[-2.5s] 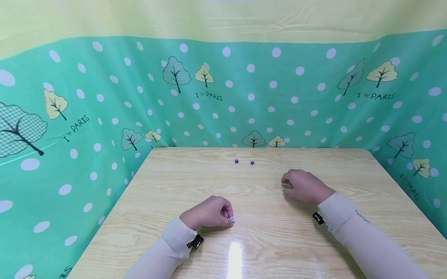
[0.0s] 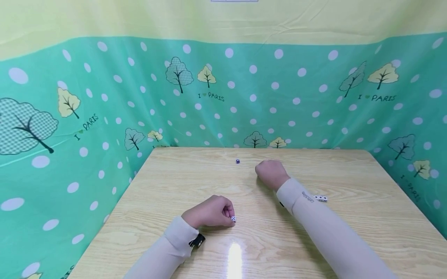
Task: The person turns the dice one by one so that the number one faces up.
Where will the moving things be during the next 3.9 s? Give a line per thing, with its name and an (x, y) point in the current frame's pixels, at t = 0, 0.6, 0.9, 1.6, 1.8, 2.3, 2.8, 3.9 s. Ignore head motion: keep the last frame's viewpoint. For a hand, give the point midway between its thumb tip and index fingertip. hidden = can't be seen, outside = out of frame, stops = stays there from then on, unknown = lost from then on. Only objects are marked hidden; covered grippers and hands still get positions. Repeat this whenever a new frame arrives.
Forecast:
right hand: (261, 175) (265, 184) (269, 189) (274, 203) (276, 208) (277, 218) (277, 226) (273, 229)

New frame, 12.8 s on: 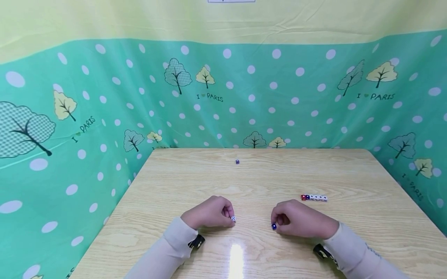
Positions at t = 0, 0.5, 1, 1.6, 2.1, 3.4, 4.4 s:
blue die: (274, 226) (274, 226) (277, 220) (289, 202) (295, 197) (299, 197) hidden
right hand: (274, 230) (273, 230) (275, 225) (288, 206) (294, 201) (298, 200) (284, 194)

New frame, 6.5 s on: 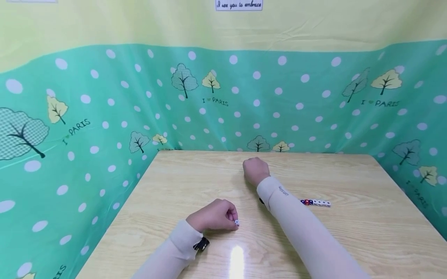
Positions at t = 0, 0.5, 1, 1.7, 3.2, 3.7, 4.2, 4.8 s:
blue die: hidden hidden hidden (278, 212) (281, 220) (278, 220) stops
right hand: (247, 171) (251, 178) (261, 193) (278, 216) (278, 225) (277, 224) stops

